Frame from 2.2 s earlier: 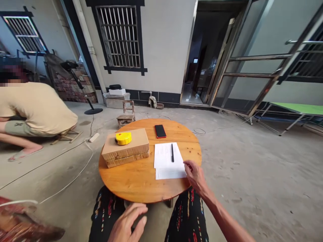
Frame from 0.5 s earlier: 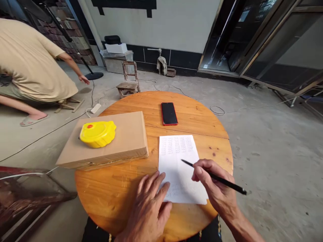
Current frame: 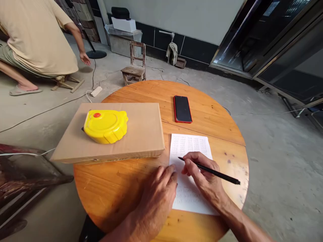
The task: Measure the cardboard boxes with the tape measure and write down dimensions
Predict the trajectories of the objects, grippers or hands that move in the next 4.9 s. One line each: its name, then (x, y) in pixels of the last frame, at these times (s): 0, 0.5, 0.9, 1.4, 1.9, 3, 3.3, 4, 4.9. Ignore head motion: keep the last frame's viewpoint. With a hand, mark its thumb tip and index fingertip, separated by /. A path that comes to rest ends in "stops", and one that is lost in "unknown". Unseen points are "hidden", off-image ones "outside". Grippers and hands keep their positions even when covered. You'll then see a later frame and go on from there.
black pen: (209, 171) (197, 165) (195, 164) (194, 164) (196, 166) (194, 166) (199, 164) stops
left hand: (171, 181)/(179, 175) (173, 181)/(178, 171) (173, 182)/(177, 173) (173, 180)/(177, 169) (172, 181)/(176, 171) (172, 181)/(176, 173) (173, 180)/(176, 171) (172, 182)/(176, 176) (172, 180)/(177, 172)
right hand: (186, 161)/(183, 164) (180, 157)/(177, 160) (178, 157)/(176, 160) (178, 157)/(175, 160) (178, 158)/(176, 162) stops

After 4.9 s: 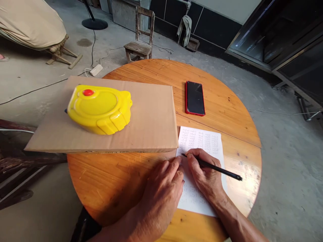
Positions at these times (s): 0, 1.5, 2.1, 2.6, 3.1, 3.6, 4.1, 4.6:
black pen: (212, 167) (214, 166) (220, 164) (216, 165) (213, 166) (214, 165) (230, 165) (266, 205)
right hand: (189, 155)/(186, 159) (191, 154)/(187, 158) (196, 152)/(193, 156) (193, 154)/(190, 157) (192, 154)/(189, 158) (192, 154)/(188, 159) (204, 148)/(201, 149) (244, 179)/(233, 168)

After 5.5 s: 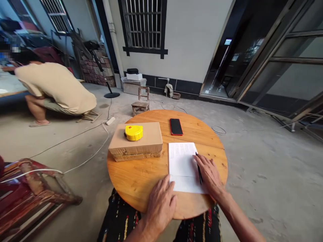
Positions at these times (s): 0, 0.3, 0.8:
black pen: (199, 169) (188, 165) (188, 165)
left hand: (170, 196)/(174, 184) (146, 195)/(151, 186) (115, 151)/(107, 140)
right hand: (200, 166)/(192, 158) (197, 157)/(189, 151) (137, 141)/(140, 124)

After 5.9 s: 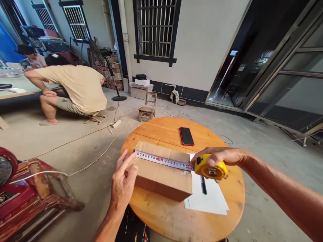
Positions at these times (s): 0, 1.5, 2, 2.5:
yellow tape measure: (210, 167) hidden (192, 229) (215, 202)
cardboard box: (161, 171) (162, 162) stops
left hand: (134, 164)/(136, 154) (145, 174)/(142, 164) (146, 173)/(142, 163) (142, 178)/(123, 164)

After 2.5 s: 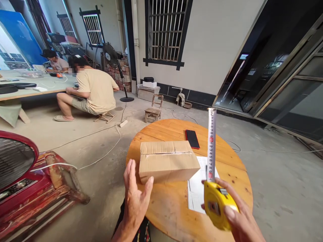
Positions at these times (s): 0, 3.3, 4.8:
black pen: (207, 181) (207, 181) (220, 188)
yellow tape measure: (220, 205) (171, 195) (154, 141)
left hand: (148, 176)/(132, 160) (147, 185)/(148, 172) (193, 206)/(198, 194)
right hand: (224, 199)/(214, 180) (170, 206)/(165, 173) (231, 197)/(229, 198)

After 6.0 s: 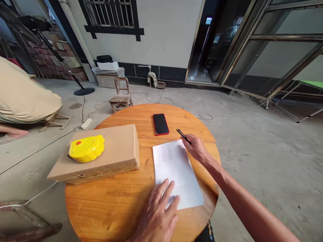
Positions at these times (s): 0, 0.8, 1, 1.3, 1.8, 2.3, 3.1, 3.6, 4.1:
black pen: (185, 138) (186, 133) (206, 89) (198, 94) (188, 160) (183, 165) stops
left hand: (169, 209)/(179, 200) (174, 201)/(177, 197) (175, 202)/(177, 198) (174, 208)/(180, 193) (164, 189)/(171, 187) (165, 184)/(169, 178) (165, 183)/(169, 184) (165, 182)/(169, 181) (164, 182)/(169, 179)
right hand: (185, 140)/(184, 145) (186, 135)/(188, 142) (207, 74)/(201, 88) (193, 84)/(190, 97) (175, 157)/(173, 159) (171, 162)/(169, 165) stops

